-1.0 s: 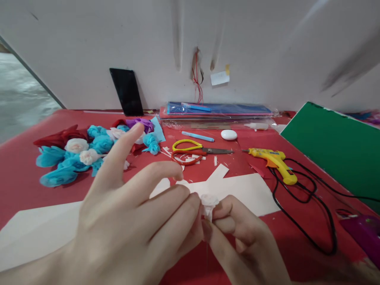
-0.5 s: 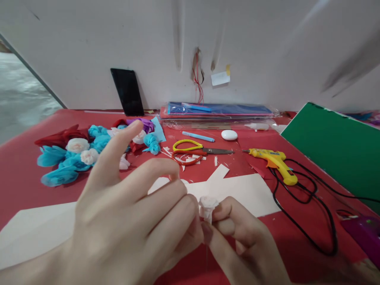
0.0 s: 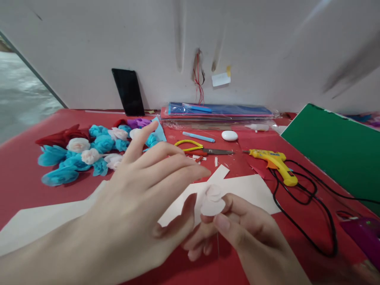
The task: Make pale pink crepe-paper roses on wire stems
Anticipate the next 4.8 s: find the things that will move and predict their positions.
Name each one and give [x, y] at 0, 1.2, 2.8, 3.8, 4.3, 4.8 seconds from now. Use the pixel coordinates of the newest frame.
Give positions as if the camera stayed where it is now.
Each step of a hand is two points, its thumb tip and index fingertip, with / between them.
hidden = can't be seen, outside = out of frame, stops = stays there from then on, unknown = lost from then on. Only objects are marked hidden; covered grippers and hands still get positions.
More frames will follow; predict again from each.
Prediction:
pale pink crepe-paper rose on wire stem: [212, 199] [212, 207] [208, 207] [202, 204] [204, 204] [202, 220]
left hand: [194, 183]/[209, 185] [198, 204]/[216, 196] [205, 199]/[205, 207] [195, 201]/[214, 198] [175, 170]/[204, 176] [212, 222]/[193, 205]
right hand: [203, 206]/[201, 231] [191, 226]/[213, 236] [207, 225]/[203, 241] [218, 216]/[211, 221] [204, 210]/[190, 234] [203, 211]/[201, 250]

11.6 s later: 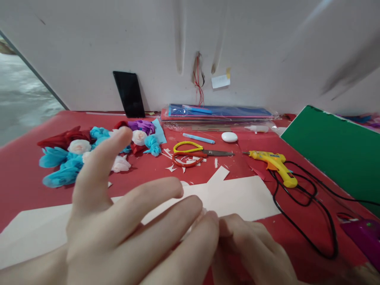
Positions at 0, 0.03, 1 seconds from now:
left hand: [197, 211]/[206, 234] [195, 210]/[206, 233] [178, 198]/[206, 202]

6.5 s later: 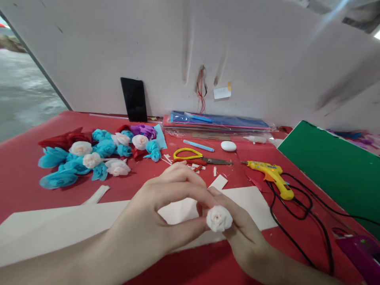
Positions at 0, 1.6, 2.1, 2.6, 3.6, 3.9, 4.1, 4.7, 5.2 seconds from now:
pale pink crepe-paper rose on wire stem: [219, 219] [204, 194] [213, 225] [200, 179] [205, 184] [201, 180] [200, 181] [222, 179] [202, 173]
left hand: [219, 214]/[226, 222] [210, 202]/[210, 204] [227, 238]/[223, 231] [206, 191]/[203, 209] [205, 194]/[203, 209] [204, 185]/[204, 195] [203, 186]/[201, 198] [199, 178]/[207, 177] [183, 194]/[184, 186]

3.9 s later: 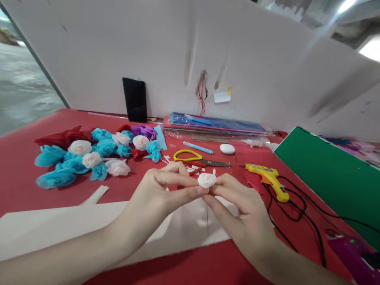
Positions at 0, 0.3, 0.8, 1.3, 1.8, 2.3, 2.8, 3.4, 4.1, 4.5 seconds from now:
pale pink crepe-paper rose on wire stem: [207, 180] [204, 182] [226, 181] [204, 175] [199, 180] [199, 180] [199, 180] [202, 178] [204, 178] [211, 173]
pale pink crepe-paper petal: hidden hidden hidden hidden [184, 196] [182, 195] [182, 194] [181, 193] [180, 191] [188, 179]
left hand: [210, 185]/[210, 196] [208, 186]/[205, 198] [204, 179]/[212, 179] [184, 195]/[185, 187] [182, 197]/[181, 189] [186, 193]/[184, 187] [190, 193]/[187, 187] [188, 194]/[185, 189] [184, 188]/[183, 182] [190, 171]/[186, 170]
right hand: [204, 191]/[195, 202] [205, 186]/[197, 205] [221, 185]/[214, 207] [198, 181]/[199, 199] [187, 187]/[185, 182] [187, 187]/[185, 182] [188, 186]/[186, 182] [195, 181]/[196, 195] [197, 181]/[202, 197] [206, 175]/[207, 191]

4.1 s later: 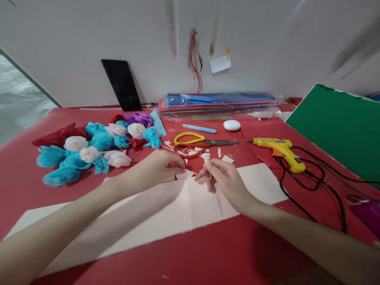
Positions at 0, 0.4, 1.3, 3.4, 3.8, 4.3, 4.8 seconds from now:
pale pink crepe-paper rose on wire stem: [206, 158] [213, 151] [207, 154] [250, 157] [264, 185] [237, 195] [225, 198]
pale pink crepe-paper petal: [185, 174] [189, 161] [195, 171] [211, 188] [217, 183] [204, 169] [198, 172]
left hand: [188, 171]/[187, 166] [190, 153]/[187, 152] [195, 162]/[190, 162] [180, 218]/[180, 204] [208, 215]/[206, 185] [186, 162]/[194, 171] [196, 163]/[212, 174]
right hand: [198, 162]/[206, 178] [207, 154]/[211, 171] [201, 162]/[202, 175] [228, 168]/[216, 197] [247, 184]/[231, 201] [233, 194]/[207, 197] [225, 191]/[200, 194]

